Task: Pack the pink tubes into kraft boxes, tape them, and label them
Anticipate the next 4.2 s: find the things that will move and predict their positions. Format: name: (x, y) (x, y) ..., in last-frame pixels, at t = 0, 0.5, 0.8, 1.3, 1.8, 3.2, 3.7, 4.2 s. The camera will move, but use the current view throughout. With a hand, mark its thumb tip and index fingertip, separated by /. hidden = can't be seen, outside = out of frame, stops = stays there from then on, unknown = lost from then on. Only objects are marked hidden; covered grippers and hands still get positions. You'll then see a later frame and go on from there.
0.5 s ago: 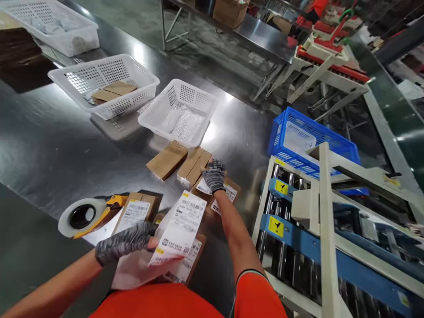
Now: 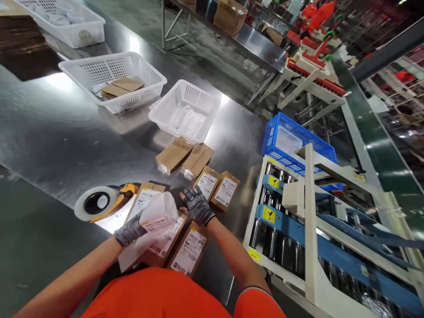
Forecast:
white shipping label strip: (171, 216) (155, 214) (169, 196) (172, 199) (153, 209) (146, 200) (144, 195) (146, 189)
small kraft box: (196, 161) (196, 161) (196, 161) (196, 161) (193, 163) (183, 180) (180, 169) (180, 169)
right hand: (180, 205)/(180, 194) (175, 197)/(171, 186) (191, 187)/(195, 177) (185, 183)/(186, 190) (204, 152)/(203, 156) (175, 198)/(170, 185) (173, 176)/(172, 169) (163, 175)/(167, 178)

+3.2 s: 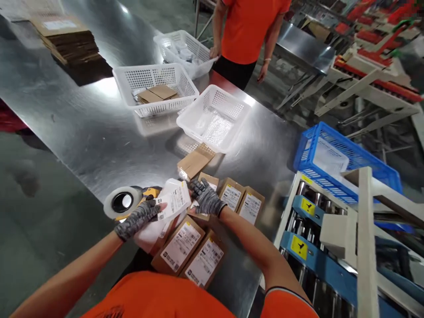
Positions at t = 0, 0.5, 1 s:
white shipping label strip: (166, 208) (165, 204) (167, 196)
left hand: (174, 207)/(168, 199) (174, 201)/(167, 203) (178, 194)/(172, 179)
right hand: (192, 206)/(188, 192) (194, 185)/(193, 176) (184, 185)/(188, 188)

